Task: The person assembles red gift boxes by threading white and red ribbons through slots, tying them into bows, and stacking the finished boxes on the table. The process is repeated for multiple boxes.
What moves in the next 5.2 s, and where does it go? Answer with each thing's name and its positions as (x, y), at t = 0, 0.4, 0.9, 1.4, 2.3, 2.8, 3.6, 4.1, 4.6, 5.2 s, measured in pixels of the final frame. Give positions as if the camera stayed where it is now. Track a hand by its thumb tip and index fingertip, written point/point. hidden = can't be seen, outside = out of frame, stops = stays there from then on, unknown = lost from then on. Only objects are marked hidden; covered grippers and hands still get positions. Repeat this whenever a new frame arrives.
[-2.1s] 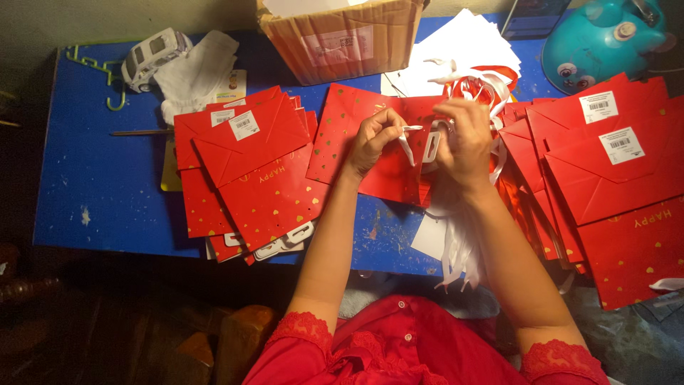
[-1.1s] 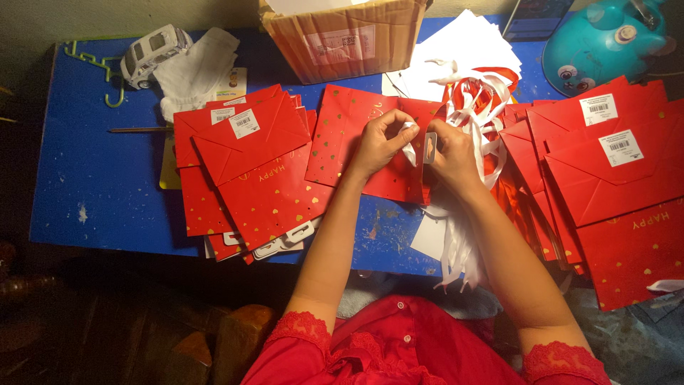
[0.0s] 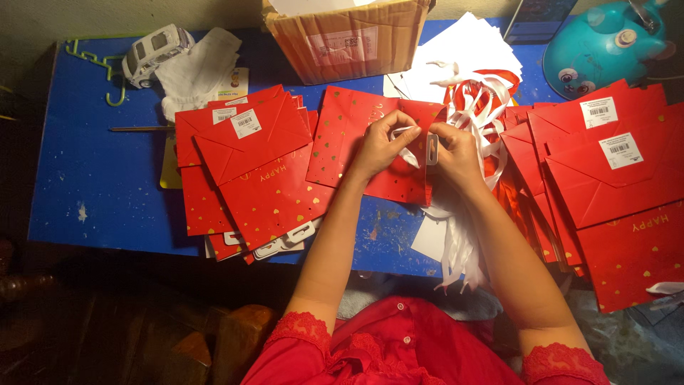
left hand: (418, 130)/(415, 129) (409, 117)/(409, 119) (410, 119)/(407, 124) (419, 123)/(416, 125) (422, 124)/(418, 127) (422, 127)/(417, 119) (422, 127)/(419, 124) (421, 130)/(417, 123) (420, 128)/(416, 127) (417, 119)/(412, 122)

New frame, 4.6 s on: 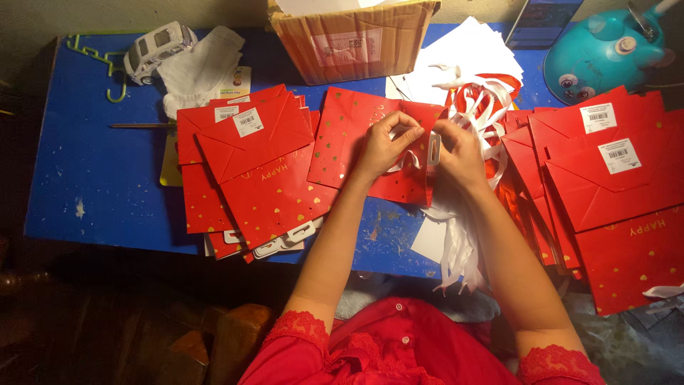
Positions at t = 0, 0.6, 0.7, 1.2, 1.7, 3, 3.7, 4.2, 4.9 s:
white ribbon: (409, 155) (411, 155) (410, 155) (410, 157) (411, 156) (411, 157) (412, 157) (364, 127) (349, 125)
left hand: (420, 130)/(417, 130) (417, 122)/(413, 124) (420, 123)/(417, 123) (417, 126)/(413, 128) (414, 121)/(411, 125) (421, 129)/(416, 130) (424, 132)/(421, 129) (437, 162)/(418, 153) (420, 144)/(406, 140)
right hand: (430, 140)/(429, 132) (432, 136)/(432, 133) (430, 140)/(433, 134) (429, 138)/(429, 131) (432, 138)/(430, 133) (431, 135)/(433, 134) (435, 134)/(432, 133) (443, 124)/(438, 123) (436, 134)/(427, 123)

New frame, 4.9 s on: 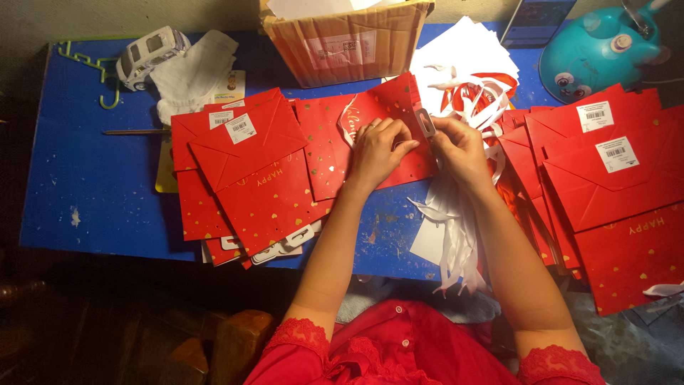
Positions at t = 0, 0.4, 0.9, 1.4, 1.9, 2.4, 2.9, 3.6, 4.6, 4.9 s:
right hand: (433, 133)/(423, 123) (427, 139)/(419, 131) (425, 143)/(420, 136) (424, 143)/(421, 128) (422, 144)/(424, 138) (425, 144)/(423, 137) (425, 145)/(425, 139) (428, 139)/(428, 133) (427, 145)/(426, 130) (425, 146)/(425, 137)

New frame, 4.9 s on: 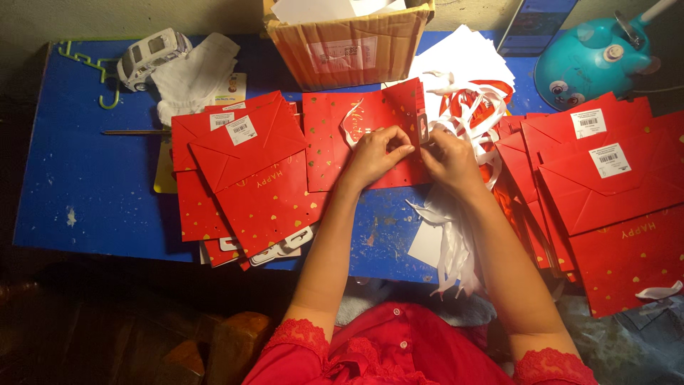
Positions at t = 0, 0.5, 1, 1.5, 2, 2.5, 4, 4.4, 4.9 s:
white ribbon: (345, 129) (345, 129) (343, 130) (343, 132) (341, 133) (344, 137) (352, 138) (352, 137) (359, 137)

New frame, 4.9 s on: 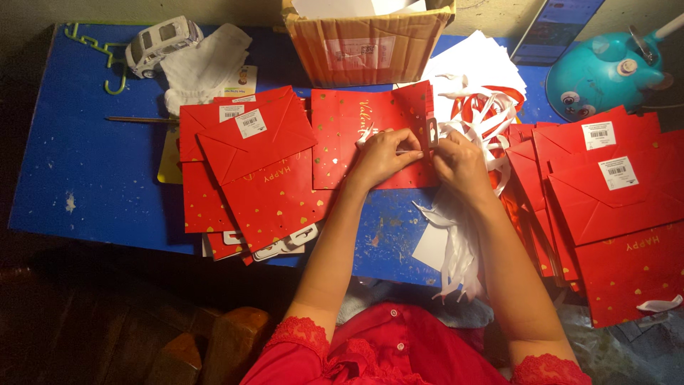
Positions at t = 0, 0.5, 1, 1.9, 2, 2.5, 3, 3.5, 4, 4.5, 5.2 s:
white ribbon: (364, 137) (359, 137) (359, 137) (354, 149) (354, 148) (431, 141) (438, 136) (426, 146) (427, 144) (413, 158) (399, 153)
right hand: (435, 156)/(432, 148) (434, 150)/(437, 131) (435, 154)/(439, 150) (428, 157)/(433, 154) (427, 157)/(438, 157) (437, 146)/(439, 144) (461, 135)/(460, 126) (427, 154)/(431, 151) (431, 154)/(437, 151) (429, 159)/(431, 152) (429, 159)/(430, 148)

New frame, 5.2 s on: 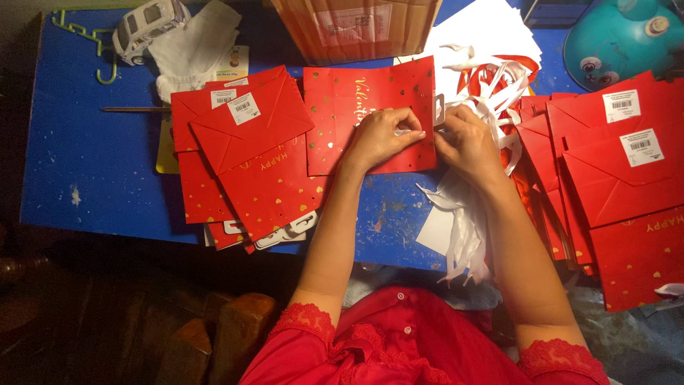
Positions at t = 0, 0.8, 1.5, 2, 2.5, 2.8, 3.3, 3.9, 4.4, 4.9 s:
white ribbon: (404, 132) (400, 132) (396, 130) (401, 131) (400, 130) (400, 129) (415, 131) (418, 132) stops
right hand: (436, 137)/(437, 125) (436, 134)/(437, 107) (434, 130)/(441, 127) (425, 140)/(427, 132) (434, 131)/(439, 123) (428, 137)/(432, 127) (433, 135)/(435, 119) (436, 131)/(443, 129) (439, 128)/(451, 126) (435, 131)/(444, 125)

